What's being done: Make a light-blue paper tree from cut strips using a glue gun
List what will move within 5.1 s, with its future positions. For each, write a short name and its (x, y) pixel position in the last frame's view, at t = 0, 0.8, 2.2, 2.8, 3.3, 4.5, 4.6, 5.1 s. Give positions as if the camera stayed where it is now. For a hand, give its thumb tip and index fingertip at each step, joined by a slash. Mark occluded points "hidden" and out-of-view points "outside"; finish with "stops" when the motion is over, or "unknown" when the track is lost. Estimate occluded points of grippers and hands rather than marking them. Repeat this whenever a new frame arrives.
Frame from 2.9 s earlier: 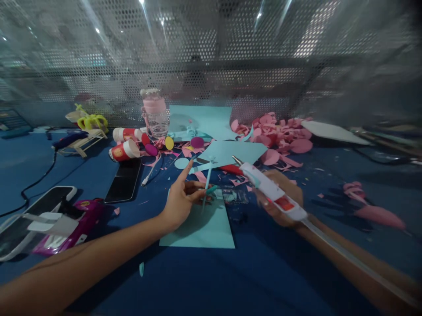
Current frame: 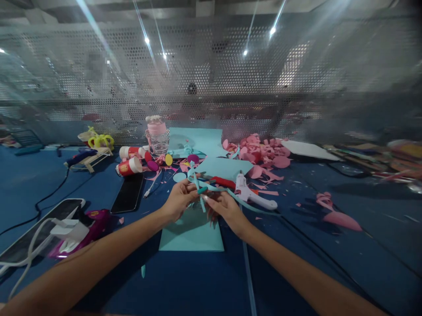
light-blue paper tree with trailing strip: (200, 191) (201, 193) (204, 190) (201, 191) (186, 174) (196, 184) (197, 184) (199, 185)
left hand: (205, 192)/(202, 173) (205, 195)/(200, 182) (208, 202)/(202, 187) (205, 195)/(202, 178) (189, 174)/(188, 167) (199, 189)/(194, 174) (200, 189)/(194, 174) (201, 194)/(195, 174)
right hand: (207, 198)/(206, 195) (222, 187)/(218, 191) (210, 205)/(203, 201) (234, 195)/(226, 193) (213, 203)/(213, 193) (213, 195)/(208, 190) (212, 196)/(207, 185) (214, 192)/(206, 185)

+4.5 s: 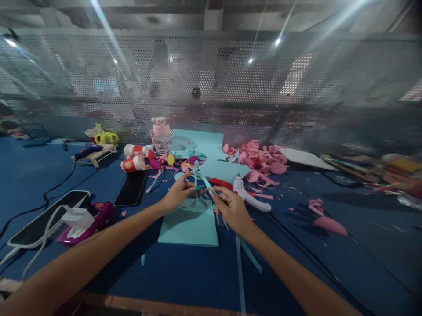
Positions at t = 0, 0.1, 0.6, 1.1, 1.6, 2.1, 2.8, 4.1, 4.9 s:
light-blue paper tree with trailing strip: (196, 183) (197, 183) (199, 184) (201, 184) (202, 186) (199, 187) (211, 194) (202, 196) (202, 196)
left hand: (199, 187)/(195, 174) (200, 187)/(195, 174) (201, 193)/(196, 174) (199, 195)/(198, 174) (200, 197)/(199, 175) (201, 193)/(198, 176) (196, 211)/(209, 185) (205, 194)/(205, 187) (203, 193)/(197, 182)
right hand: (211, 194)/(207, 189) (211, 194)/(206, 185) (212, 191)/(206, 184) (211, 193)/(204, 185) (210, 193)/(202, 187) (211, 191)/(213, 188) (215, 188)/(213, 188) (198, 206)/(197, 200) (197, 206)/(199, 199)

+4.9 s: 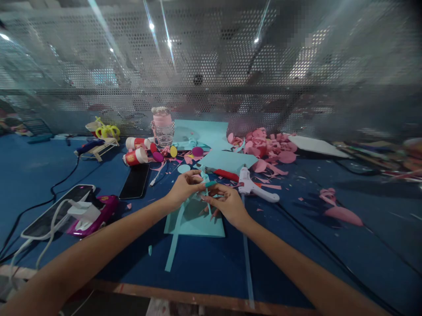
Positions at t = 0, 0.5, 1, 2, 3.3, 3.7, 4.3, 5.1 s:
white hot glue gun: (249, 185) (249, 185) (249, 185) (249, 185) (249, 185) (247, 182) (271, 159) (240, 179)
light-blue paper tree with trailing strip: (207, 188) (209, 188) (208, 183) (210, 181) (200, 174) (203, 171) (198, 174) (200, 176)
left hand: (209, 185)/(202, 174) (209, 188)/(204, 173) (203, 183)/(200, 176) (210, 186)/(212, 188) (203, 182)/(193, 166) (199, 180)/(189, 160) (190, 178)/(194, 165) (199, 185)/(195, 170)
right hand: (203, 199)/(204, 191) (206, 194)/(205, 189) (206, 197)/(208, 194) (207, 194)/(206, 192) (211, 193)/(217, 179) (254, 197)/(260, 181) (258, 167)/(251, 178) (230, 184)/(228, 194)

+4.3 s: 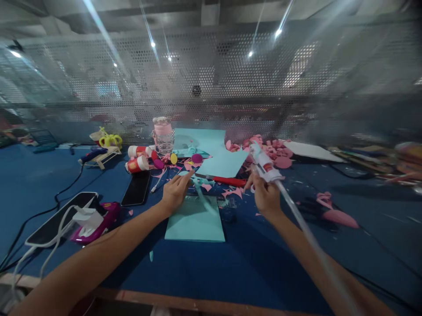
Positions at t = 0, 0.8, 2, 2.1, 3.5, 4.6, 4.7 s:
white hot glue gun: (264, 164) (236, 183) (235, 184) (236, 183) hidden (229, 187) (228, 188)
left hand: (190, 183)/(193, 171) (198, 191)/(194, 175) (196, 185)/(182, 167) (197, 185)/(180, 166) (200, 190)/(188, 173) stops
right hand: (253, 172)/(247, 182) (227, 188)/(226, 198) stops

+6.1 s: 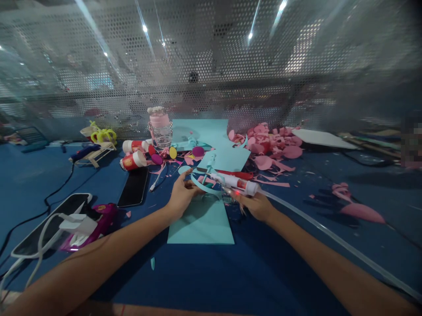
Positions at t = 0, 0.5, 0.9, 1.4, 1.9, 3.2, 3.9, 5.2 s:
white hot glue gun: (238, 184) (239, 185) (247, 181) (245, 176) (247, 188) stops
light-blue paper tree with trailing strip: (206, 173) (208, 173) (207, 173) (203, 175) (214, 179) (217, 182) (210, 181) (211, 181)
left hand: (207, 189)/(193, 169) (206, 188)/(194, 169) (206, 187)/(195, 170) (204, 183)/(201, 180) (216, 192)/(211, 174) (222, 191)/(219, 174) (218, 188)/(214, 173) (218, 190)/(218, 179)
right hand: (229, 192)/(225, 190) (230, 192)/(228, 193) (236, 187)/(232, 187) (255, 183)/(258, 173) (208, 202)/(207, 197) (213, 197)/(215, 199) (209, 199)/(208, 202) (209, 200)/(209, 206)

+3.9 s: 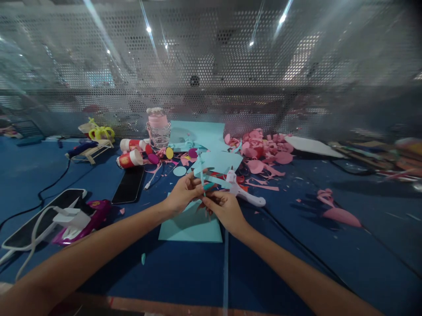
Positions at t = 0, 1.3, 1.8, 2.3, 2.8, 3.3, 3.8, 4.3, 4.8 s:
left hand: (209, 187)/(206, 174) (209, 189)/(210, 180) (208, 191)/(213, 177) (209, 192)/(214, 179) (208, 191)/(210, 177) (207, 187)/(210, 181) (208, 188)/(208, 183) (205, 180)/(202, 182) (201, 178)/(205, 179)

